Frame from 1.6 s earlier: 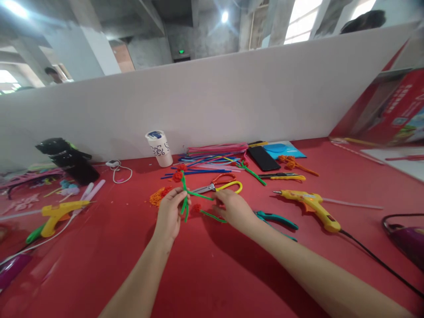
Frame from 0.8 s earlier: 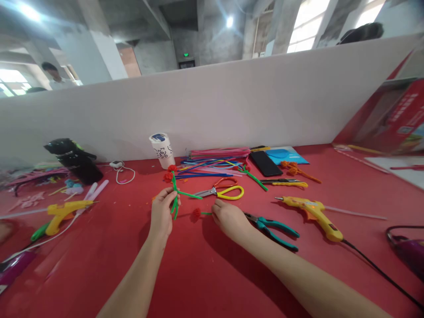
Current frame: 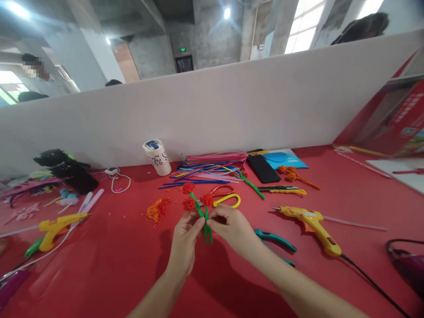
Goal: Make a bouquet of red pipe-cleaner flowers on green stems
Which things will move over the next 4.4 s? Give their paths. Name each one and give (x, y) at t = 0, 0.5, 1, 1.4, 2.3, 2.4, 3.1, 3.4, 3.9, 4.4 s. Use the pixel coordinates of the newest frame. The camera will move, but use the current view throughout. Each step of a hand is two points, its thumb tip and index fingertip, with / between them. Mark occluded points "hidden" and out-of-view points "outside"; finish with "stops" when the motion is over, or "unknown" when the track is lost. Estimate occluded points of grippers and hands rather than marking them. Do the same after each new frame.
bunch of red pipe-cleaner flowers: (199, 210) (207, 203) (204, 187) (200, 187) (211, 182) (212, 186) (208, 182) (211, 191) (204, 179) (215, 182)
single red pipe-cleaner flower: (207, 215) (211, 200) (206, 184) (199, 182) hidden hidden hidden hidden hidden hidden
left hand: (205, 218)/(201, 215) (213, 211)/(211, 207) (210, 192)/(209, 194) (206, 191)/(206, 193) (211, 191)/(206, 190) (213, 192)/(207, 192) (205, 191)/(207, 196) (205, 199)/(207, 205) (203, 192)/(205, 199) (212, 197)/(215, 200)
right hand: (211, 221)/(210, 225) (216, 213)/(214, 219) (214, 200)/(209, 202) (209, 199)/(207, 202) (212, 191)/(212, 195) (213, 190)/(216, 194) (214, 194)/(212, 197) (213, 198)/(214, 201) (238, 176)/(232, 176) (213, 189)/(215, 192)

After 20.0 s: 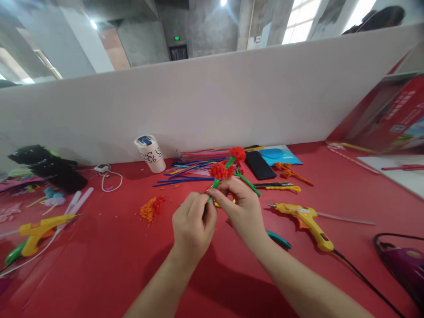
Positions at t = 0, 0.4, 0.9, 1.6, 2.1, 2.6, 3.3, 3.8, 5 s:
bunch of red pipe-cleaner flowers: (217, 181) (220, 183) (216, 179) (222, 183) (219, 179) (220, 185) (218, 180) (219, 180) (194, 203)
left hand: (209, 202)/(213, 206) (211, 197)/(212, 208) (208, 196)/(210, 202) (211, 199)/(212, 208) (211, 198)/(214, 201) (215, 205)/(216, 207) (215, 198)/(217, 201) (212, 194)/(213, 192) (207, 213)/(206, 216)
right hand: (212, 189)/(218, 200) (218, 190)/(220, 199) (213, 187)/(216, 196) (217, 193)/(222, 203) (212, 188)/(218, 196) (217, 195)/(220, 202) (215, 187)/(220, 195) (214, 188)/(224, 198) (215, 229)/(212, 238)

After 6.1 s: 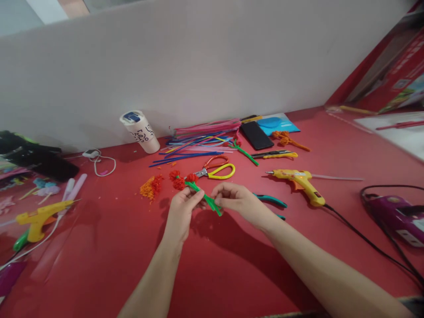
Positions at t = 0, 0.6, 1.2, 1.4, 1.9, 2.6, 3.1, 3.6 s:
bunch of red pipe-cleaner flowers: (195, 188) (191, 186) (198, 188) (200, 190) (192, 188) (212, 190) (216, 187) (223, 183)
left hand: (205, 191)/(203, 195) (201, 190)/(199, 190) (207, 196)/(207, 196) (209, 199)/(208, 202) (204, 192)/(204, 197) (217, 200)/(220, 199) (215, 201)/(210, 192) (213, 203)/(216, 200)
right hand: (215, 201)/(214, 199) (217, 201)/(213, 198) (217, 203)/(215, 203) (219, 199)/(220, 204) (212, 203)/(212, 210) (216, 192)/(221, 193) stops

